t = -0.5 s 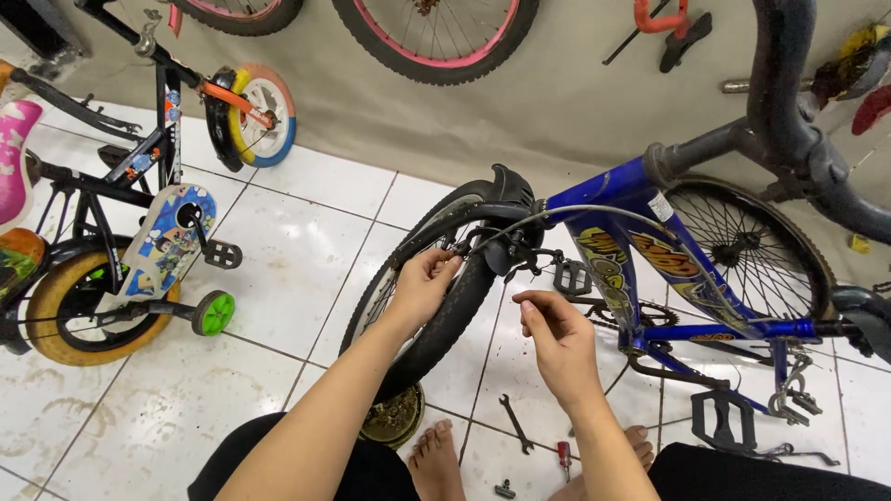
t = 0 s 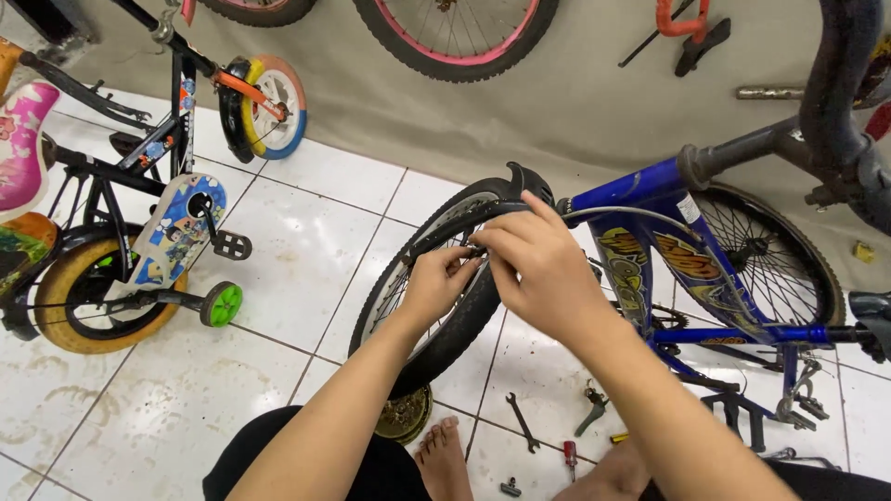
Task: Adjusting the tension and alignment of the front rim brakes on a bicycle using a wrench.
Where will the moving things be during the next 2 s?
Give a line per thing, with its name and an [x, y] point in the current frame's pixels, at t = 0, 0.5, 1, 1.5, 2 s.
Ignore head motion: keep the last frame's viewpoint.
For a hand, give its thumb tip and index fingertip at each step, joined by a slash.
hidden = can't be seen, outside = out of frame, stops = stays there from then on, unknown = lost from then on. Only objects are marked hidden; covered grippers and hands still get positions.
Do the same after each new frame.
left hand: [477, 261]/[476, 255] [476, 264]/[477, 257] [472, 260]/[476, 251] [475, 265]/[471, 261] [466, 277]/[455, 285]
right hand: [492, 245]/[476, 237] [486, 243]/[488, 238] [490, 239]/[493, 243] [479, 236]/[485, 234] [496, 232]/[494, 245]

